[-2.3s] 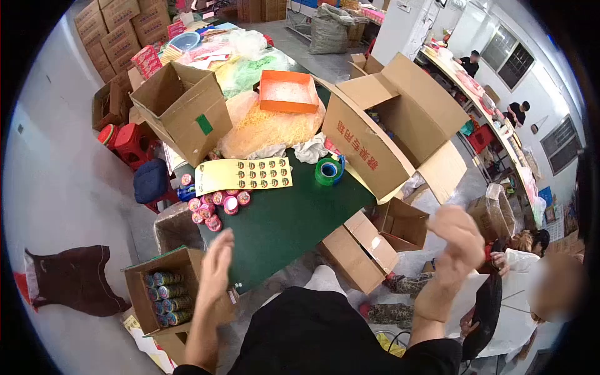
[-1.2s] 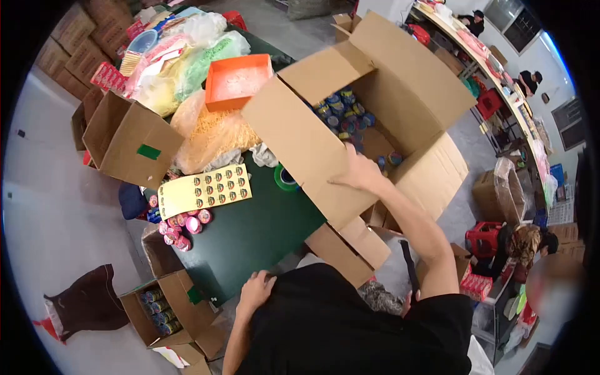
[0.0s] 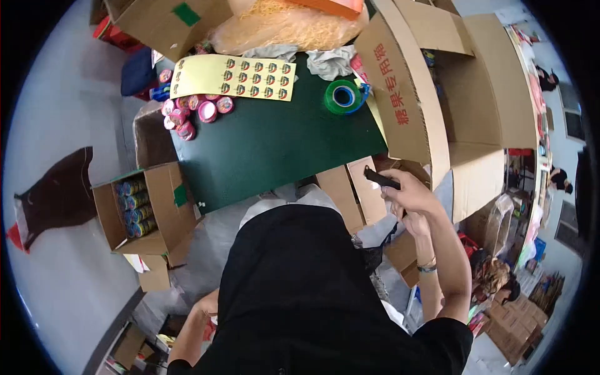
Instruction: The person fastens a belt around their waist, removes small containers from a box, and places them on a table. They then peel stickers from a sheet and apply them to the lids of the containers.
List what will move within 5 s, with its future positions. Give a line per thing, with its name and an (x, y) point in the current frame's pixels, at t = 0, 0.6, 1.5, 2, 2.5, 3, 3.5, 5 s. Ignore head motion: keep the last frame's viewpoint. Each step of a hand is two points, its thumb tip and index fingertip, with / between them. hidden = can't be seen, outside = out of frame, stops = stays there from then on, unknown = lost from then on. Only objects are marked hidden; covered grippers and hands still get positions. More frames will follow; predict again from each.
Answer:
left hand: (237, 304)/(236, 288) (223, 287)/(219, 277) (222, 211)/(259, 192) (292, 212)/(302, 226) (310, 192)/(319, 203) (306, 189)/(312, 198) (317, 204)/(318, 207) (272, 279)/(271, 258)
right hand: (383, 191)/(381, 184) (339, 168)/(326, 163) (283, 238)/(273, 224) (306, 223)/(304, 213) (331, 202)/(324, 190) (335, 202)/(328, 189) (332, 213)/(324, 201) (304, 213)/(294, 202)

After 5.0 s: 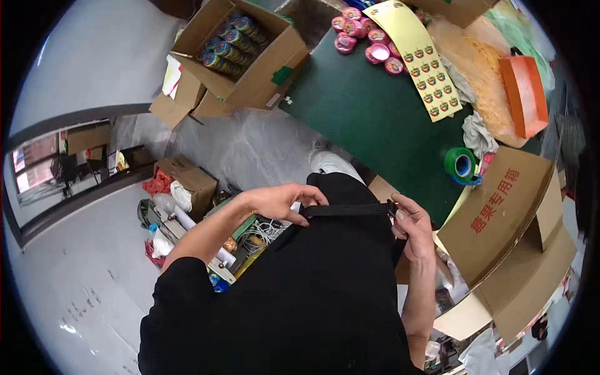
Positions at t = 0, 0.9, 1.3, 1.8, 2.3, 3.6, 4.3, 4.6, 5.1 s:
left hand: (307, 227)/(327, 210) (364, 219)/(361, 208) (370, 207)/(367, 199) (368, 285)/(371, 274) (366, 291)/(369, 279) (363, 302)/(369, 290) (360, 307)/(365, 294) (352, 302)/(356, 289) (352, 299)/(359, 288)
right hand: (397, 213)/(394, 195) (381, 267)/(378, 250) (337, 273)/(343, 265) (363, 282)/(370, 273) (368, 287)/(365, 288) (353, 305)/(347, 297) (367, 301)/(353, 303) (355, 297)/(345, 297) (363, 283)/(349, 282)

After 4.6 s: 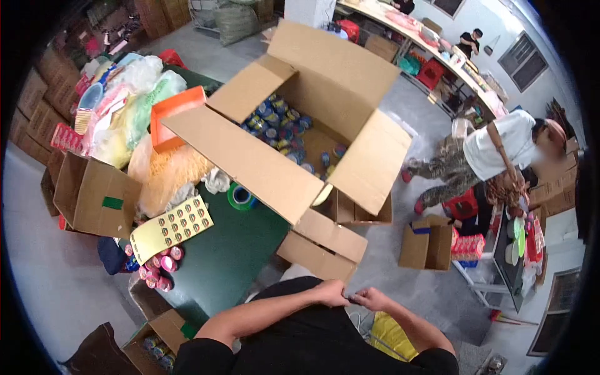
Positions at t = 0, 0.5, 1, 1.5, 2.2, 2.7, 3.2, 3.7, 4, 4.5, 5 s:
large cardboard box with red lettering: (300, 127) (300, 127) (300, 127) (300, 127) (300, 127) (300, 127) (287, 136) (281, 126) (292, 133) stops
small blue candy container: hidden hidden hidden hidden hidden hidden hidden hidden (257, 90) (260, 98) (210, 127)
left hand: (346, 307)/(337, 302) (331, 315)/(323, 308) (305, 324)/(299, 316) (298, 343)/(293, 334) (217, 334)/(216, 334) (245, 313)/(243, 300) (241, 268)/(237, 264) (223, 231)/(223, 229) (223, 272)/(223, 275) (226, 271)/(225, 275) (206, 134)/(188, 129)
right hand: (351, 298)/(357, 304) (330, 296)/(336, 304) (330, 307)/(341, 314) (328, 327)/(336, 330) (297, 335)/(311, 341) (249, 205)/(248, 200) (262, 95)/(260, 97) (204, 95)/(208, 95) (256, 96)/(266, 85) (253, 98)/(267, 97) (216, 141)/(206, 120)

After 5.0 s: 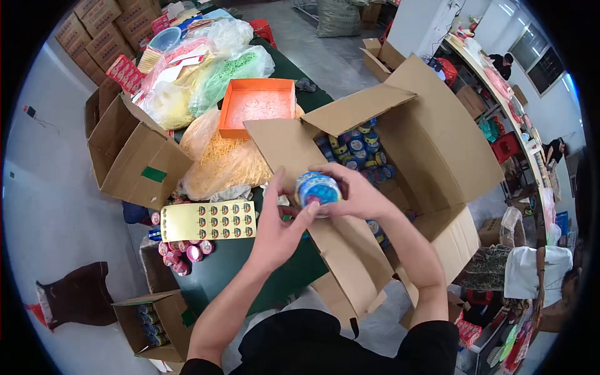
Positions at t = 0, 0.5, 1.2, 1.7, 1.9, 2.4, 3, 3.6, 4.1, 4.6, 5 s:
large cardboard box with red lettering: (380, 178) (380, 178) (369, 174) (361, 170) stops
small blue candy container: (317, 190) (257, 239) (237, 296) (249, 293) (248, 290) (255, 288) (255, 291) (233, 278) (200, 299) (201, 278) (195, 287)
small blue candy container: (317, 201) (247, 245) (242, 296) hidden hidden hidden hidden (238, 277) (200, 301) (199, 283) (196, 282)
small blue candy container: hidden hidden hidden hidden hidden hidden hidden (345, 143) (192, 277) (204, 281) (205, 282)
small blue candy container: hidden hidden hidden hidden hidden hidden hidden (346, 134) (202, 281) (207, 276) (207, 276)
small blue candy container: hidden hidden hidden hidden hidden hidden hidden (346, 124) (210, 286) (210, 269) (213, 261)
left hand: (312, 207)/(285, 175) (235, 231)/(251, 233) (227, 289)/(238, 293) (243, 284)/(247, 289) (244, 280)/(247, 285) (253, 278)/(254, 283) (248, 285)/(253, 287) (221, 274)/(239, 273) (192, 295)/(201, 296) (202, 276)/(198, 275) (193, 286)/(188, 281)
right hand: (320, 214)/(311, 171) (370, 156)/(367, 159) (299, 102)/(311, 112) (335, 144)/(347, 133) (329, 139)/(340, 130) (341, 161)/(334, 138) (342, 163)/(334, 143) (336, 152)/(359, 114) (217, 289)/(196, 265) (214, 283)/(206, 273) (212, 268)/(216, 254)

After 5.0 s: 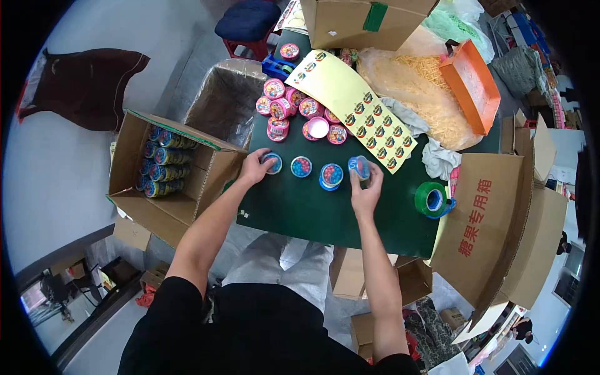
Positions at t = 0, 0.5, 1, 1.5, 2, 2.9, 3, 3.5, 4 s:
small blue candy container: (329, 183) (329, 183) (329, 183) (329, 183) (332, 183) (330, 187) (329, 180) (322, 168) (320, 170)
small blue candy container: (331, 174) (332, 176) (355, 179) (352, 177) (354, 185) (354, 185) (354, 185) (344, 169) (347, 175)
small blue candy container: (359, 167) hidden hidden hidden (368, 181) (368, 189) (366, 186) (364, 188) (362, 190)
left hand: (275, 161)/(268, 150) (288, 179)/(288, 154) (297, 181)/(310, 156) (299, 178)/(307, 155) (328, 192)/(342, 175) (332, 189)/(327, 183) (331, 183)/(327, 181) (326, 172)/(325, 180) (335, 177)/(355, 160)
right hand: (352, 172)/(369, 162) (330, 185)/(343, 167) (377, 174)/(357, 163) (362, 175)/(358, 164) (380, 184)/(373, 175) (366, 195)/(377, 181) (359, 195)/(377, 176) (342, 185)/(350, 158) (356, 201)/(367, 176)

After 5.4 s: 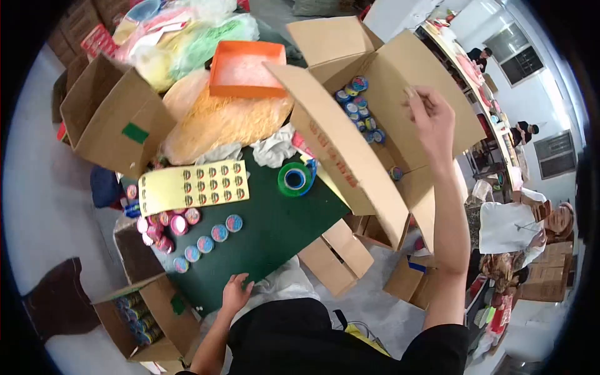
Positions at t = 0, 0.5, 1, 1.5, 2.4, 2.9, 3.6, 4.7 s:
stack of two blue candy containers: (358, 85) (362, 83) (359, 83) (348, 93) (321, 110) (329, 110) (303, 110) (306, 127)
small blue candy container: hidden hidden hidden hidden hidden (346, 102) (353, 85) (325, 126)
left hand: (252, 284)/(246, 276) (275, 250)/(266, 247) (269, 239)/(263, 238) (253, 154)/(252, 149) (331, 79)/(333, 87) (335, 83)/(336, 90) (284, 88)/(318, 88) (293, 97)/(320, 99)
right hand: (408, 96)/(405, 94) (357, 91)/(367, 76) (363, 81)/(367, 83) (344, 88)/(354, 85) (357, 108)/(369, 102) (341, 113)/(344, 98) (354, 97)/(357, 73) (346, 116)/(360, 105)

